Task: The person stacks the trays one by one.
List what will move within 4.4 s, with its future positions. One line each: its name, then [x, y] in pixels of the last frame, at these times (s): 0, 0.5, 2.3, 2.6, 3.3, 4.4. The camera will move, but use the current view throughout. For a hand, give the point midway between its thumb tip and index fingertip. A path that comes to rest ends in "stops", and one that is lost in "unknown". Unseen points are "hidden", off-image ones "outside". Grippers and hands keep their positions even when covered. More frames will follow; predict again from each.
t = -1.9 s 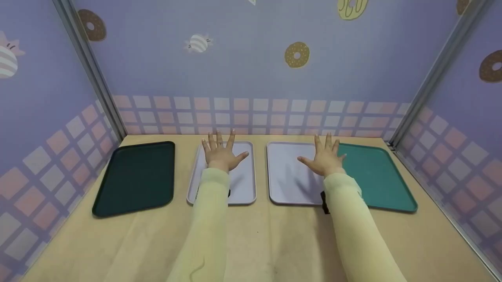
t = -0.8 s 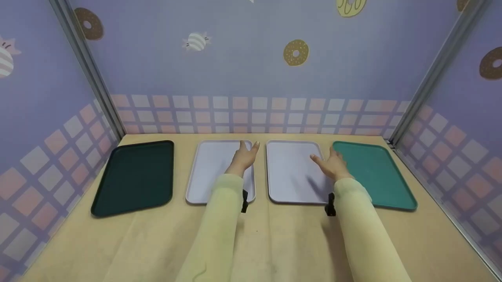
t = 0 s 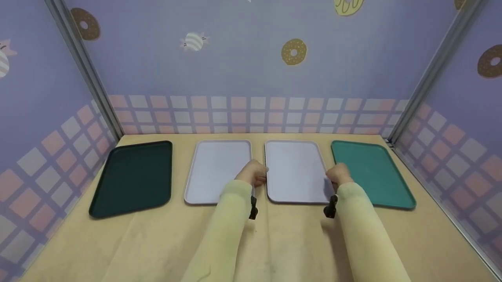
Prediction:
lavender tray: [296, 172] [296, 172] [298, 187] stops
right hand: [326, 173] [326, 175] [330, 189] [330, 188] [292, 168] [254, 171]

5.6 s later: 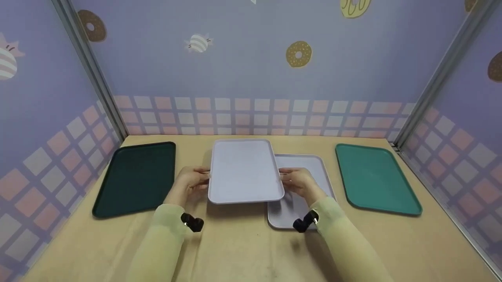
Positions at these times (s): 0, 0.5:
lavender tray: [245, 170] [270, 173]
left hand: [209, 168] [234, 171]
right hand: [275, 171] [301, 177]

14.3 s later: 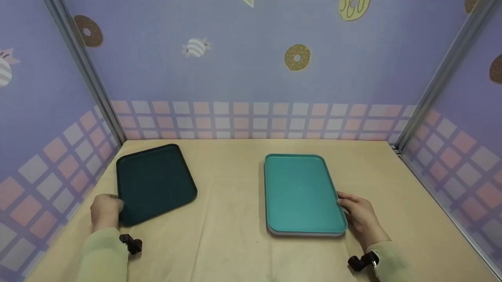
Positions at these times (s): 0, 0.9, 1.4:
left hand: [117, 196] [126, 188] unknown

